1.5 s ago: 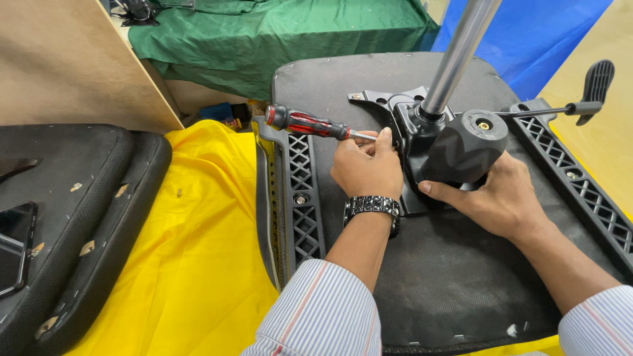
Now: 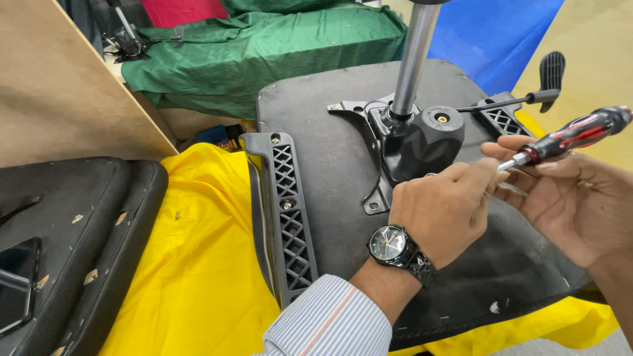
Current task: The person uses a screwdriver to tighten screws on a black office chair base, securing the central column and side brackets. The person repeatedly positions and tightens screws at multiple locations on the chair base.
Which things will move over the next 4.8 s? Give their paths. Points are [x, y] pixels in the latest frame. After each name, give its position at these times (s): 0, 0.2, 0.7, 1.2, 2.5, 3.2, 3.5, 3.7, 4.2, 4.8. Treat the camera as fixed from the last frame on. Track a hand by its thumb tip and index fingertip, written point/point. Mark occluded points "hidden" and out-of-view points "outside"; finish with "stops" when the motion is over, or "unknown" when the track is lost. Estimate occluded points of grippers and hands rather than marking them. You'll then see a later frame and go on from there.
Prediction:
red and black screwdriver: [559, 141] [551, 150] [586, 166] [571, 152] [523, 117] [555, 118] [535, 117] [528, 116] [517, 111] [519, 117]
left hand: [496, 182]/[492, 172] [492, 182]/[482, 181] [452, 218]/[452, 209] [451, 215]/[452, 206] [454, 215]/[451, 209] [478, 197]/[476, 182] [475, 196]/[474, 183] [471, 195]/[472, 182] [473, 196]/[471, 184] [472, 196]/[471, 189]
right hand: [541, 163]/[505, 143] [533, 166]/[507, 151] [534, 167]/[546, 168] [518, 162]/[555, 155] [484, 164]/[509, 145] [520, 118]/[600, 59] [513, 117]/[574, 59] [512, 115]/[563, 60] [495, 109]/[544, 58] [501, 113]/[554, 63]

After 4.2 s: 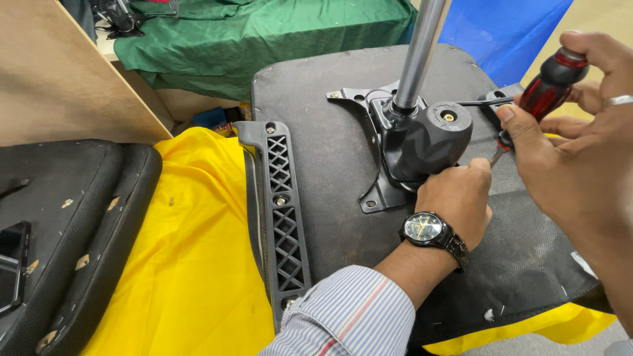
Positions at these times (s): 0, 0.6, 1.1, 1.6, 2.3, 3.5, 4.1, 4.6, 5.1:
red and black screwdriver: [534, 107] [536, 113] [535, 106] [530, 106] [533, 104] [632, 188] [611, 242] [594, 223] [423, 159]
left hand: [478, 196]/[476, 183] [477, 196]/[476, 188] [477, 193]/[475, 184] [479, 193]/[475, 186] [481, 193]/[477, 186] [546, 245]/[526, 221] [604, 288]/[574, 277] [562, 260]/[523, 260] [327, 219]/[310, 203]
right hand: [509, 104]/[571, 47] [515, 109]/[582, 52] [514, 114]/[580, 56] [507, 108]/[565, 60] [509, 105]/[569, 45] [628, 184]/outside outside outside/[614, 205] [407, 156]/[476, 98]

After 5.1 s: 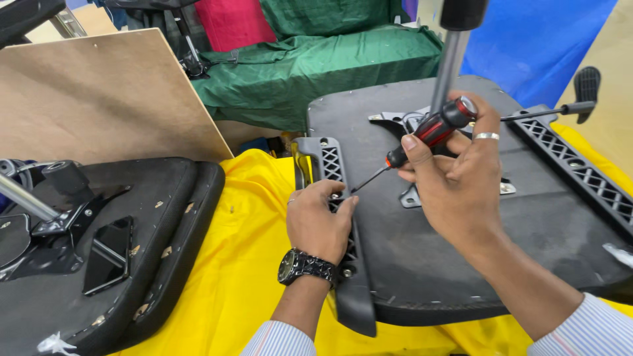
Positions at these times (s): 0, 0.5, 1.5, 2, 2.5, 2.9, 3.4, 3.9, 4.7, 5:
red and black screwdriver: [420, 141] [349, 141] [309, 123] [306, 125] [317, 129] [309, 126] [301, 124] [314, 132] [310, 134] [310, 141]
left hand: [354, 197]/[341, 186] [330, 194]/[321, 191] [324, 191]/[317, 189] stops
right hand: [409, 139]/[453, 98] [340, 138]/[375, 95] [298, 129]/[309, 74] [297, 132]/[307, 78] [311, 132]/[328, 85] [301, 128]/[312, 90] [291, 117]/[299, 80] [311, 123]/[323, 88] [303, 125]/[324, 93] [304, 141]/[325, 106]

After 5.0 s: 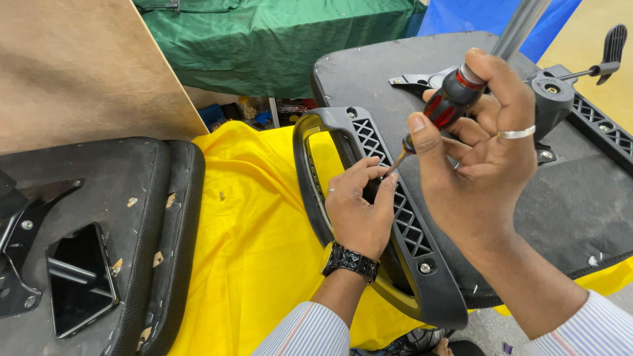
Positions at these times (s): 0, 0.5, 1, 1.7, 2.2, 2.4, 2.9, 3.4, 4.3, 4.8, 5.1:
red and black screwdriver: [433, 119] [442, 118] [443, 122] [415, 111] [416, 107] [422, 102] [493, 89] [581, 106] outside outside outside
left hand: [393, 178]/[386, 172] [394, 181]/[387, 177] [396, 182]/[389, 177] [392, 182]/[384, 176] [391, 178]/[384, 171] [393, 177]/[386, 172] [425, 176]/[410, 172] [484, 204]/[464, 199] outside outside outside
right hand: [416, 118]/[477, 70] [422, 126]/[487, 69] [419, 134]/[490, 65] [388, 130]/[454, 39] [395, 123]/[464, 43] [403, 113]/[477, 29] [474, 88]/[550, 22] [577, 80]/[609, 66] outside outside outside

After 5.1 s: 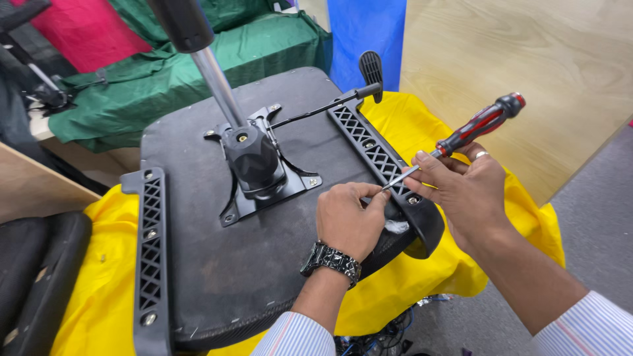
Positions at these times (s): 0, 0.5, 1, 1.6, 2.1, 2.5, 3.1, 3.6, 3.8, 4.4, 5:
red and black screwdriver: [460, 138] [453, 132] [438, 103] [399, 88] [380, 95] [391, 72] [387, 71] [377, 79] [372, 83] [374, 85] [379, 96]
left hand: [386, 190]/[381, 187] [376, 167]/[371, 165] [382, 147]/[375, 145] [386, 134]/[378, 138] [380, 133]/[374, 138] [379, 141]/[371, 132] [376, 141]/[368, 134] [375, 143]/[367, 135] [378, 144]/[371, 134] [402, 120]/[374, 94] [390, 111]/[382, 112]
right hand: [423, 154]/[436, 149] [411, 140]/[433, 139] [398, 120]/[422, 109] [382, 118]/[384, 115] [381, 124]/[378, 117] [379, 114]/[373, 117] [372, 112]/[371, 116] [373, 124]/[370, 117] [373, 125]/[371, 116] [377, 131]/[376, 119] [382, 137]/[382, 134]

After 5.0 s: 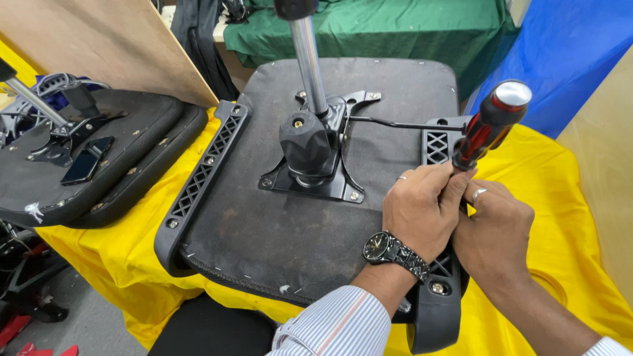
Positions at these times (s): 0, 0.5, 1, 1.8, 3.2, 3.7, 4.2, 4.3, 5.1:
red and black screwdriver: [473, 146] [483, 146] [472, 136] [465, 134] [480, 128] [470, 125] [472, 116] [465, 117] [465, 115]
left hand: [467, 174]/[462, 168] [469, 175]/[457, 169] [466, 171]/[455, 172] [464, 171]/[454, 171] [455, 187]/[447, 188] [456, 186]/[443, 187] [453, 188]/[441, 191] [452, 187]/[441, 189] [448, 188]/[439, 192]
right hand: [451, 193]/[455, 189] [447, 200]/[450, 180] [449, 195]/[452, 178] [448, 196]/[451, 175] [457, 161]/[461, 134] [447, 162]/[469, 127] [449, 142]/[528, 41] [445, 152]/[515, 49] [437, 128]/[482, 42]

